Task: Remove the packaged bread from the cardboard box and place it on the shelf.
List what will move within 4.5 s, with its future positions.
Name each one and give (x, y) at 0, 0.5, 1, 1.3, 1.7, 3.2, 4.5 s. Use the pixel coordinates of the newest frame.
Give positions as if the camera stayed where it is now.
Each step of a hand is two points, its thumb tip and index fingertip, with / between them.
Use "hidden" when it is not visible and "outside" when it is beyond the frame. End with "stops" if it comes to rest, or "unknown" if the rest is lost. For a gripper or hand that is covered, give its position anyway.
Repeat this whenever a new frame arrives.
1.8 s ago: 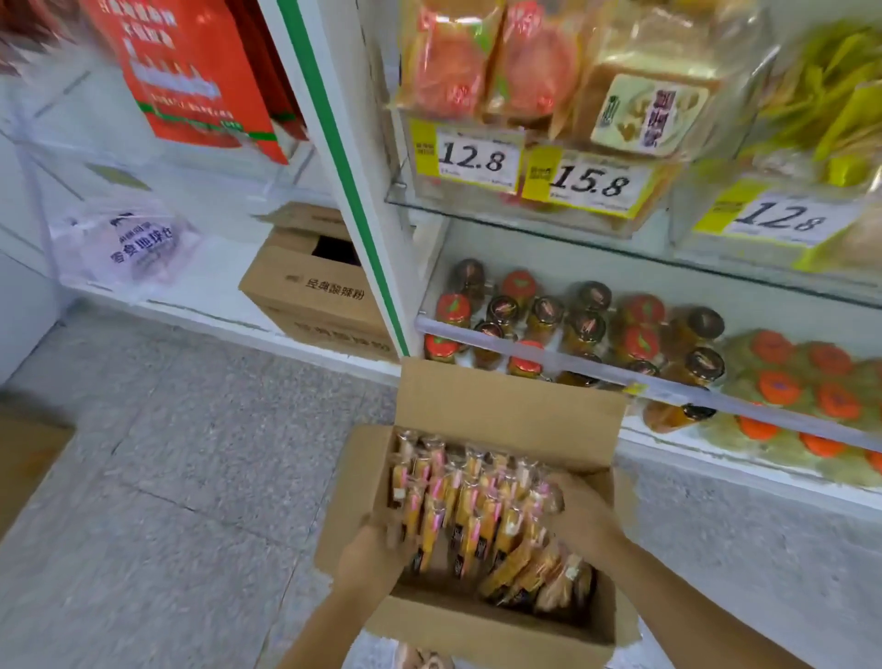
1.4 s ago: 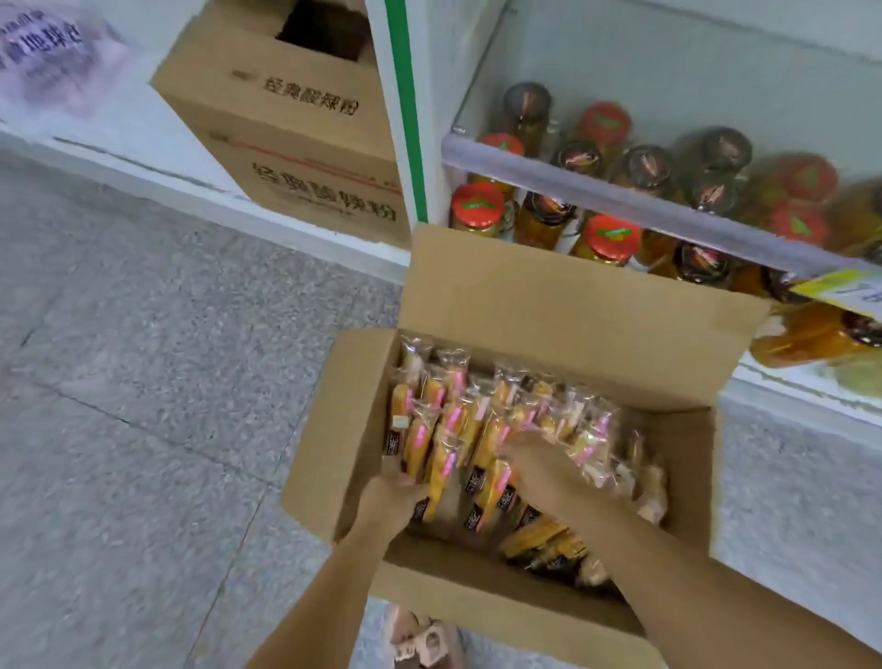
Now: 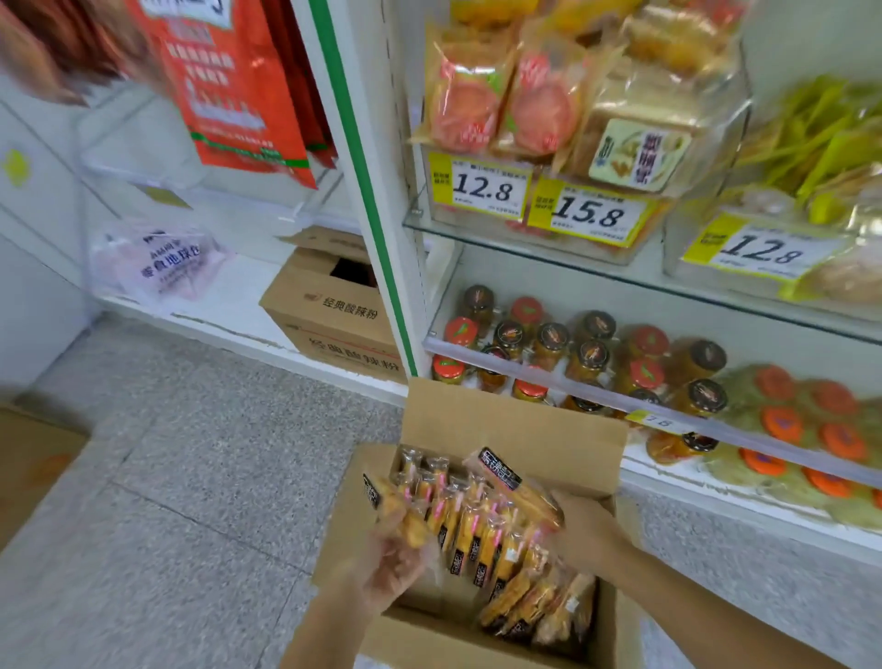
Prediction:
wrapped bread stick: (397, 510) (378, 283) hidden hidden outside outside outside
wrapped bread stick: (514, 488) (668, 212) hidden hidden outside outside outside
left hand: (407, 505)/(419, 507) (432, 349)/(383, 329) unknown
right hand: (535, 532)/(540, 502) (668, 293)/(713, 273) unknown

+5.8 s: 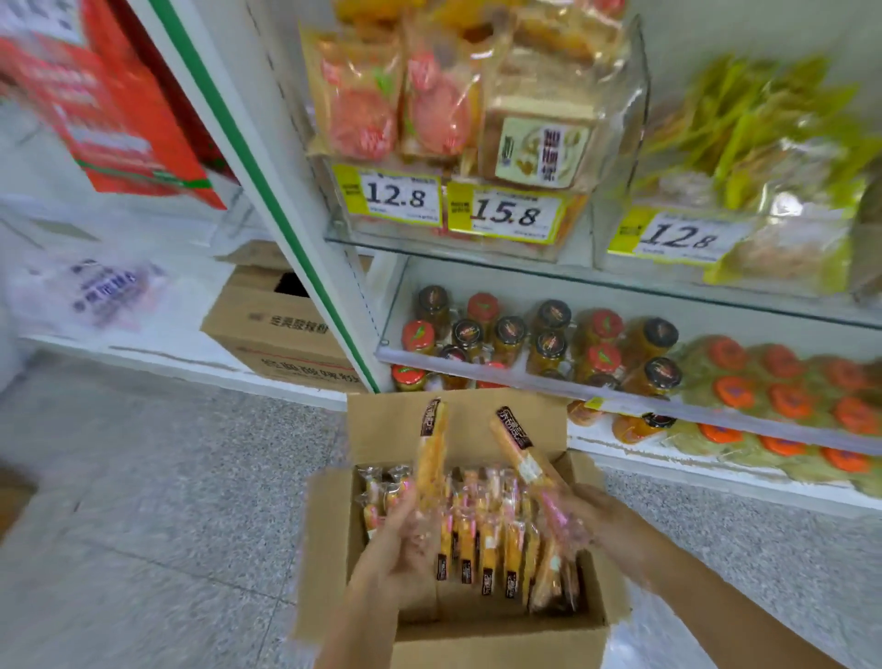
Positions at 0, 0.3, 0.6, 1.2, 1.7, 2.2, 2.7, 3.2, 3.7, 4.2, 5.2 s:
wrapped bread stick with white sticker: (429, 462) (409, 444) (293, 256) hidden hidden outside outside outside stops
wrapped bread stick with white sticker: (532, 469) (539, 413) (605, 211) hidden outside outside outside outside stops
wrapped bread stick: hidden hidden hidden hidden hidden hidden hidden hidden hidden (432, 531) (452, 525)
left hand: (424, 494)/(437, 494) (472, 553)/(466, 513) (397, 502)/(372, 355) unknown
right hand: (539, 491)/(539, 507) (579, 487)/(555, 474) unknown

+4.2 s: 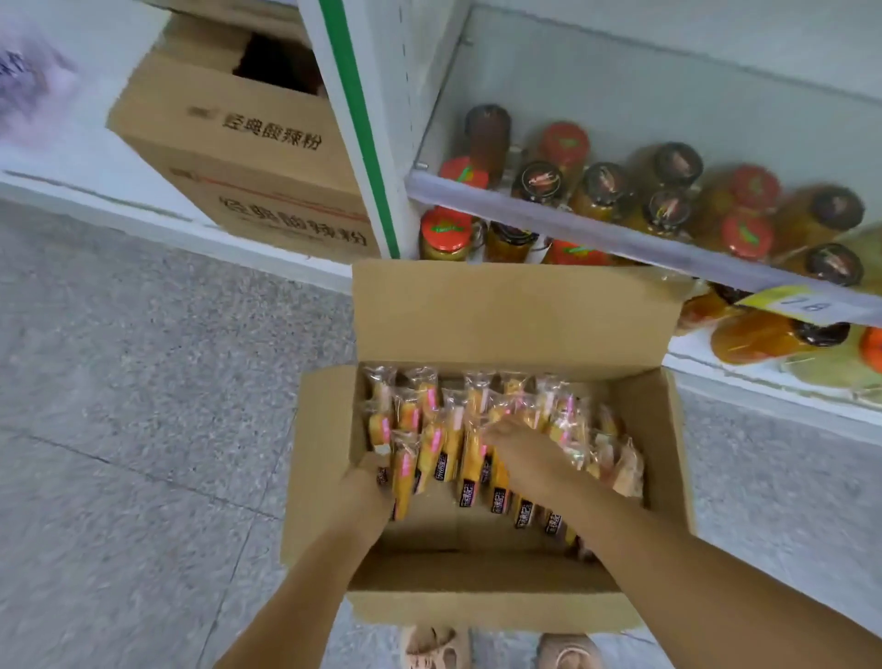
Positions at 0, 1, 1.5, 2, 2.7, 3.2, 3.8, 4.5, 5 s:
wrapped bread stick: (402, 476) (403, 471) (437, 448) hidden hidden hidden hidden hidden hidden
wrapped bread stick: (473, 466) (495, 456) (594, 401) hidden hidden hidden hidden hidden hidden
left hand: (386, 483)/(396, 473) (393, 467)/(402, 429) (394, 499)/(378, 465) unknown
right hand: (523, 457)/(479, 425) (529, 440)/(504, 405) (675, 405)/(654, 360) unknown

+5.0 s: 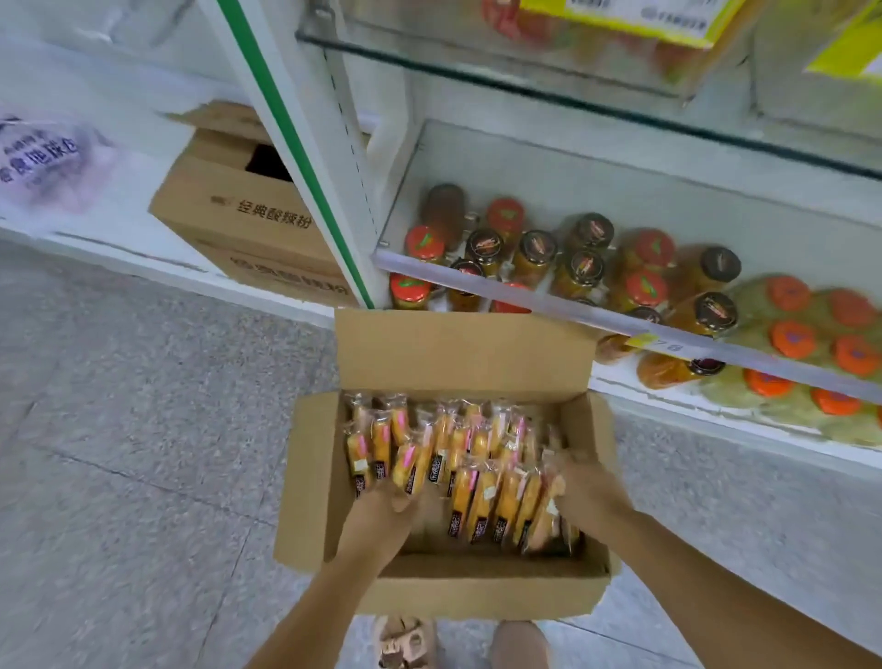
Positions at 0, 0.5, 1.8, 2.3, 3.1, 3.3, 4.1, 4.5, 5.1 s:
wrapped bread stick: (462, 501) (462, 501) (459, 489) (493, 425) hidden hidden hidden hidden hidden
wrapped bread stick with white sticker: (484, 502) (476, 505) (518, 486) (614, 414) hidden hidden hidden hidden hidden
left hand: (419, 492)/(408, 494) (440, 502)/(438, 491) (443, 466)/(433, 455) (447, 434)/(449, 441) unknown
right hand: (567, 489)/(550, 447) (491, 491)/(472, 479) (560, 491)/(548, 462) (544, 480)/(561, 451) unknown

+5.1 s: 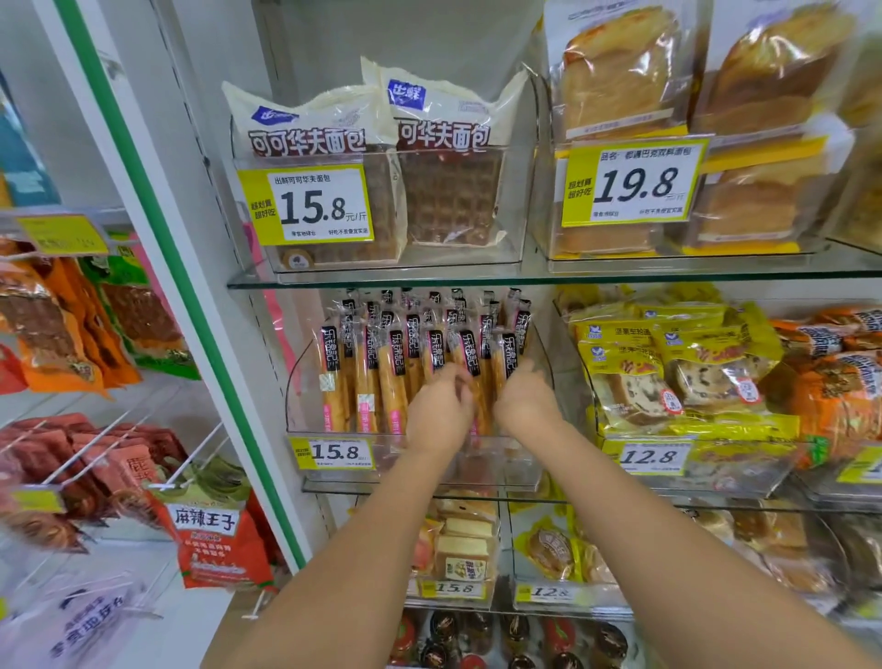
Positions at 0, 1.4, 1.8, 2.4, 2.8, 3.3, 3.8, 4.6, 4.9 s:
wrapped bread stick with white sticker: (506, 379) hidden hidden hidden hidden hidden (530, 422) hidden hidden
wrapped bread stick: hidden outside outside outside outside outside outside (451, 386) (466, 350)
wrapped bread stick: hidden outside outside outside outside outside outside (515, 378) (513, 346)
left hand: (464, 387)/(468, 380) outside outside outside outside outside outside (470, 403)/(461, 424) (475, 367)/(463, 382)
right hand: (510, 396)/(528, 366) outside outside outside outside outside outside (493, 361)/(506, 387) (496, 329)/(528, 347)

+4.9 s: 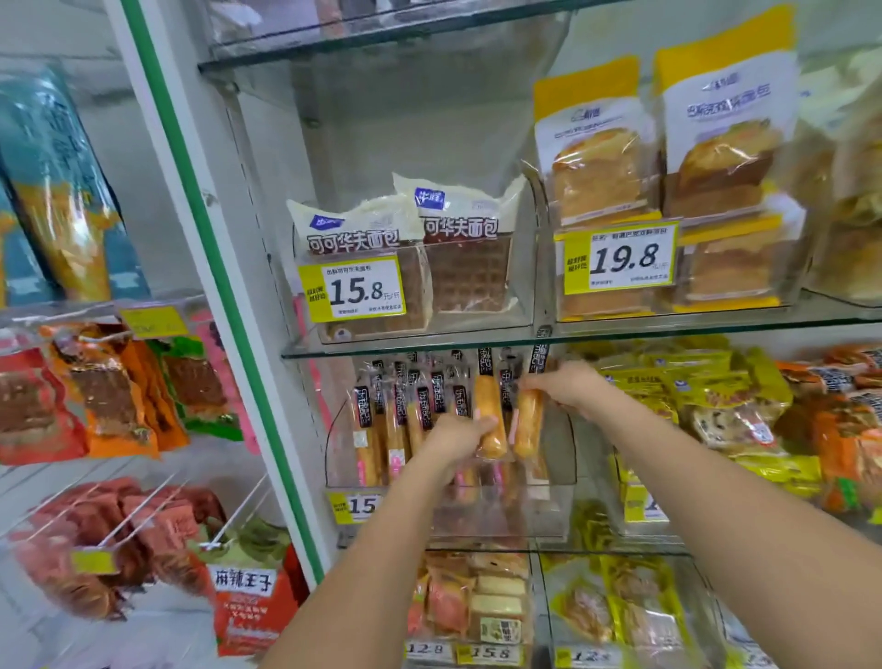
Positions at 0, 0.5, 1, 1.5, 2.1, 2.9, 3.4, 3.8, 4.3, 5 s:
wrapped bread stick: (488, 403) (510, 446) (513, 460) (511, 452) stops
wrapped bread stick: (531, 397) (541, 447) (546, 462) (549, 454) stops
wrapped bread stick: hidden hidden hidden hidden outside outside outside outside outside (506, 628)
wrapped bread stick: hidden hidden hidden hidden outside outside outside outside outside (599, 595)
left hand: (497, 419)/(487, 433) (511, 477)/(494, 468) (499, 461)/(493, 455) outside outside outside outside outside outside outside
right hand: (514, 383)/(544, 398) (517, 418)/(542, 396) (534, 415)/(540, 372) outside outside outside outside outside outside (532, 608)/(536, 592)

